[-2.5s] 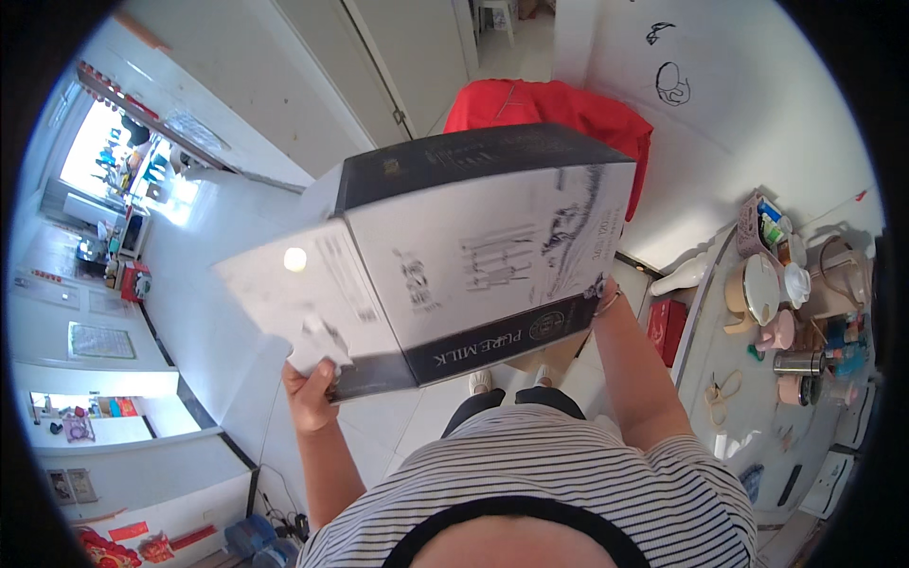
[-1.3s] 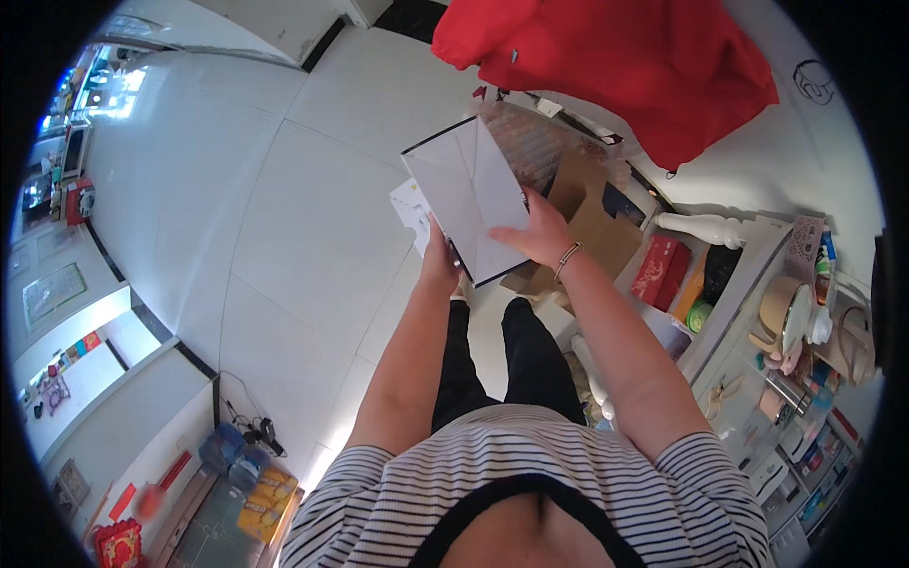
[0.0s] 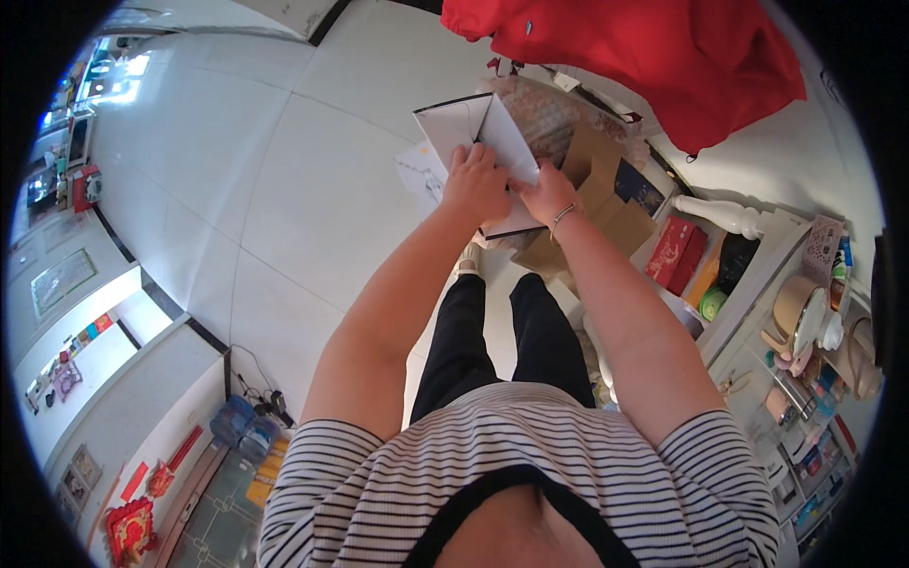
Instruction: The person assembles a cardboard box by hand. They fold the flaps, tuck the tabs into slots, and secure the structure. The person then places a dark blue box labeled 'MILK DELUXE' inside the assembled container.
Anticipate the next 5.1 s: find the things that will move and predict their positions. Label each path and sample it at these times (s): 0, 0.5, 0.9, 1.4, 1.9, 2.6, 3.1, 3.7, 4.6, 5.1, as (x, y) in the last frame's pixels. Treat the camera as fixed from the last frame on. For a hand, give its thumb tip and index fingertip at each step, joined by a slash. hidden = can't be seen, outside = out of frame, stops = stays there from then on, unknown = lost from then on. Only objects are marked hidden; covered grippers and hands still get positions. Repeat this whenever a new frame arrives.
left hand: (505, 196)/(497, 176) (509, 194)/(500, 174) (488, 196)/(484, 193) (484, 196)/(485, 195) (483, 197)/(484, 196) (484, 199)/(487, 192) (492, 201)/(488, 198) (502, 196)/(500, 189) (472, 164)/(471, 135) (461, 145)/(424, 96)
right hand: (512, 182)/(534, 171) (515, 169)/(533, 175) (516, 160)/(532, 175) (516, 159)/(531, 174) (503, 155)/(525, 152) (466, 120)/(493, 94) (500, 162)/(511, 135) (502, 152)/(513, 139) (490, 145)/(510, 143) (486, 146)/(504, 141)

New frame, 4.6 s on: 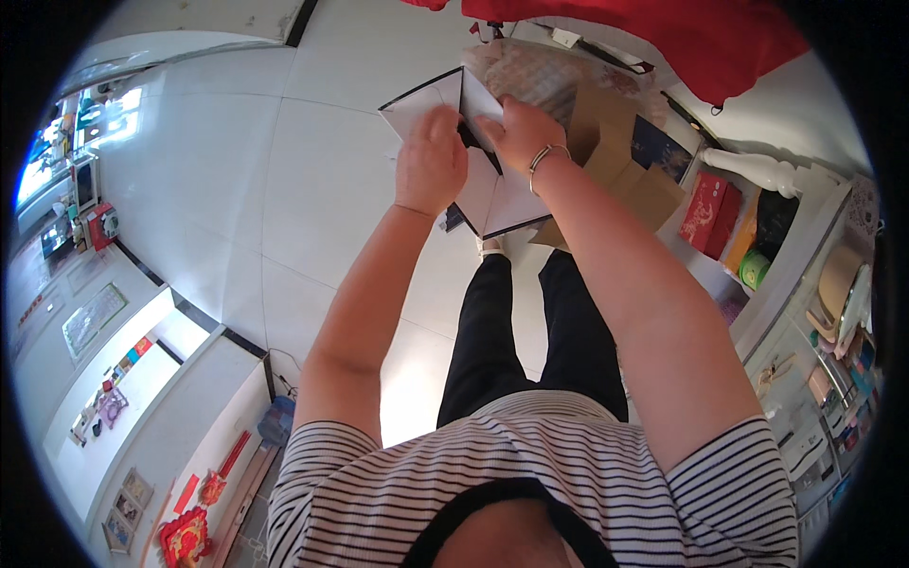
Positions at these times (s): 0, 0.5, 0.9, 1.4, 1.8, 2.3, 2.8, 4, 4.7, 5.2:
left hand: (462, 148)/(455, 116) (449, 127)/(394, 83) (457, 135)/(414, 86) (457, 132)/(414, 94) (450, 137)/(414, 96) (458, 135)/(422, 89) (456, 139)/(429, 82) (484, 192)/(485, 172) (513, 232)/(495, 190) (514, 235)/(503, 201)
right hand: (481, 123)/(505, 116) (477, 124)/(498, 115) (479, 121)/(502, 110) (454, 122)/(464, 129) (453, 124)/(458, 128) (453, 112)/(460, 118) (454, 114)/(460, 116) (520, 154)/(521, 125) (502, 169)/(501, 164) (493, 175)/(500, 170)

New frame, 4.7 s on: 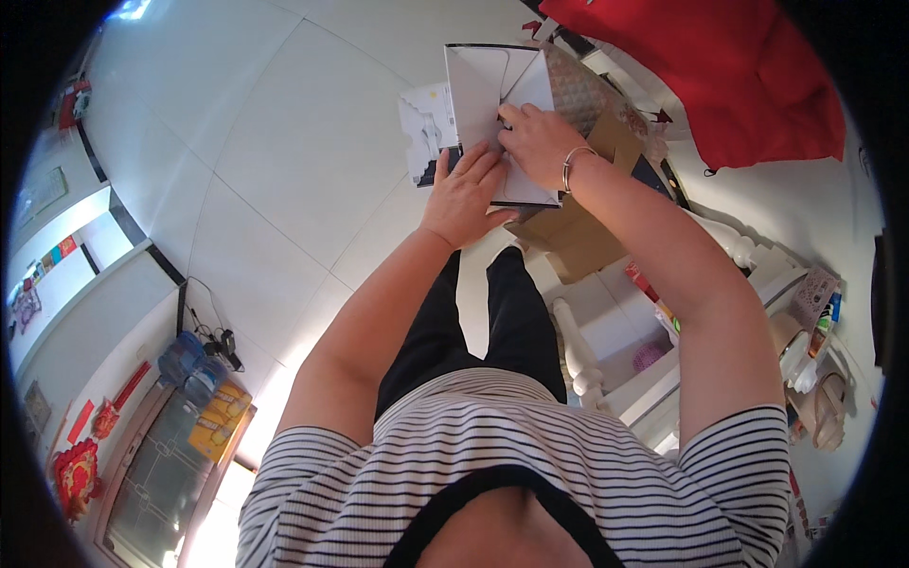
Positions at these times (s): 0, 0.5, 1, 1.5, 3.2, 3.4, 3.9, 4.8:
white and navy Pure Milk carton: (493, 122) (498, 127) (509, 117) (516, 106) (504, 137) (505, 148) (507, 167) (485, 132)
left hand: (508, 206)/(507, 163) (502, 212)/(505, 176) (526, 208)/(518, 161) (527, 185)/(520, 164) (491, 134)/(460, 117) (505, 163)/(461, 117) (528, 153)/(460, 86) (414, 125)/(411, 97)
right hand: (519, 148)/(518, 143) (508, 149)/(514, 148) (521, 144)/(526, 140) (530, 127)/(536, 100) (534, 147)/(544, 115) (531, 164)/(545, 134) (534, 147)/(547, 113) (555, 128)/(573, 93)

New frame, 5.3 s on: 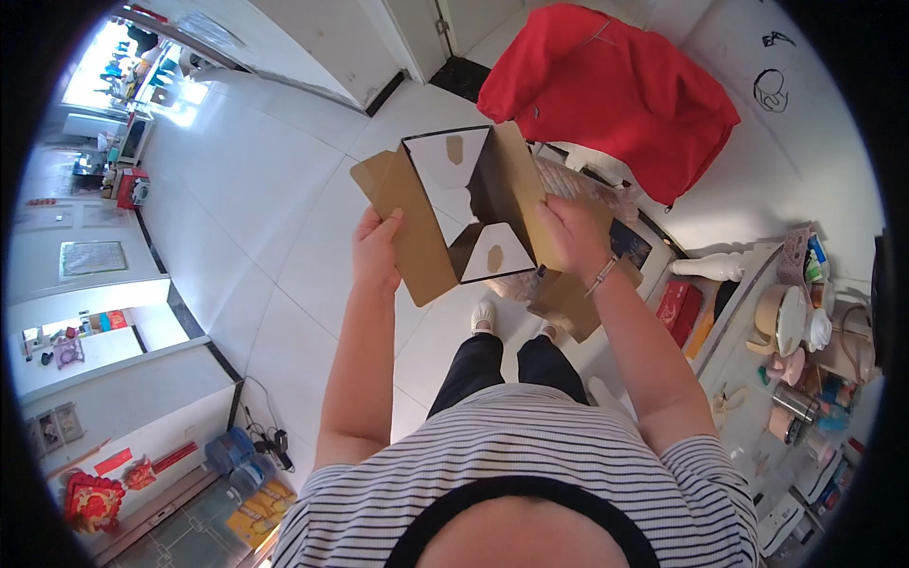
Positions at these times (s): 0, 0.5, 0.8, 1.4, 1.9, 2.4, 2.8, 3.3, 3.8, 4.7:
white and navy Pure Milk carton: (466, 207) (454, 174) (467, 153) (483, 150) (486, 109) (422, 118) (429, 122) (462, 161) (454, 195) (457, 185)
left hand: (397, 211)/(399, 195) (372, 189)/(371, 167) (396, 171)/(397, 157) (407, 156)/(410, 150) (417, 126)/(413, 121) (354, 134)/(357, 129) (372, 173)/(368, 162) (369, 233)/(365, 218) (408, 265)/(403, 245) (320, 264)/(305, 230)
right hand: (538, 213)/(533, 209) (543, 242)/(546, 219) (513, 244)/(511, 200) (516, 261)/(517, 248) (504, 203)/(498, 201) (538, 185)/(534, 181) (490, 259)/(489, 223) (508, 248)/(508, 232) (526, 201)/(477, 208) (694, 201)/(650, 178)

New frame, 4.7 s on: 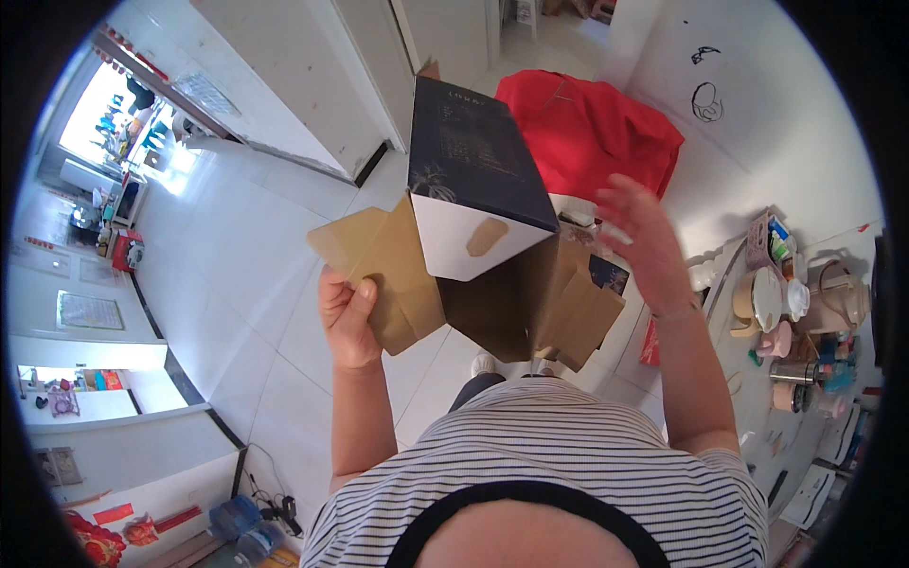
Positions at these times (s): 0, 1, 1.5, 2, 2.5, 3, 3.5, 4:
white and navy Pure Milk carton: (469, 220) (507, 268) (509, 287) (501, 283) (493, 286) (498, 292) (510, 295) (513, 300)
flattened brown and dark blue cardboard: (585, 310) (585, 310) (585, 310) (585, 310) (574, 313) (588, 314) (620, 335) (623, 353)
left hand: (366, 285)/(352, 258) (461, 289)/(430, 257) (520, 341)/(508, 304) (517, 340)/(513, 297) (509, 345)/(509, 306) (508, 350)/(510, 314) (536, 344)/(547, 320) (522, 289)/(523, 248)
right hand: (641, 207)/(608, 200) (545, 286)/(544, 275) (525, 303)/(523, 299) (538, 306)/(542, 300) (590, 319)/(605, 322) (614, 326)/(613, 323) (649, 352)/(652, 347) (654, 373)/(652, 364)

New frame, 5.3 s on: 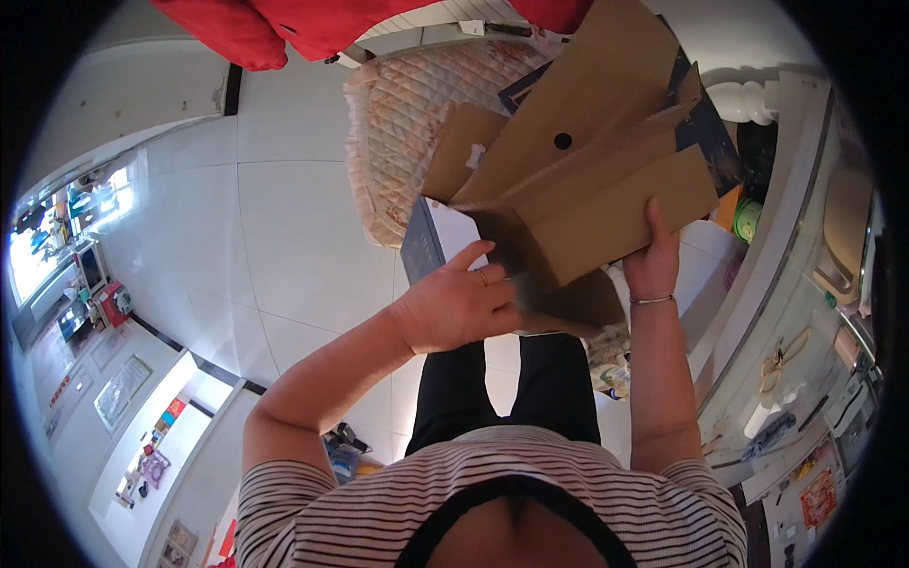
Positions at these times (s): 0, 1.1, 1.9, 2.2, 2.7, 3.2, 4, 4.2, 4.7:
white and navy Pure Milk carton: (483, 256) (485, 294) (465, 285) (461, 282) (474, 284) (477, 270) (461, 256) (457, 255) (470, 239)
flattened brown and dark blue cardboard: (604, 156) (580, 178) (511, 183) (491, 186) (517, 185) (501, 160) (481, 159) (470, 155) (477, 150)
left hand: (494, 313)/(496, 315) (465, 290)/(464, 285) (454, 293)/(456, 295) (462, 299)/(465, 300) (448, 279)/(446, 278) (466, 227)/(457, 222) (472, 218)/(462, 215) (472, 208)/(462, 206) (471, 185)/(464, 177)
right hand: (655, 203)/(660, 183) (616, 276)/(626, 253) (560, 255)/(564, 237) (535, 262)/(537, 248) (573, 240)/(571, 225) (545, 221)/(555, 216) (441, 103)/(459, 80) (442, 118)/(458, 102) (489, 111)/(491, 109)

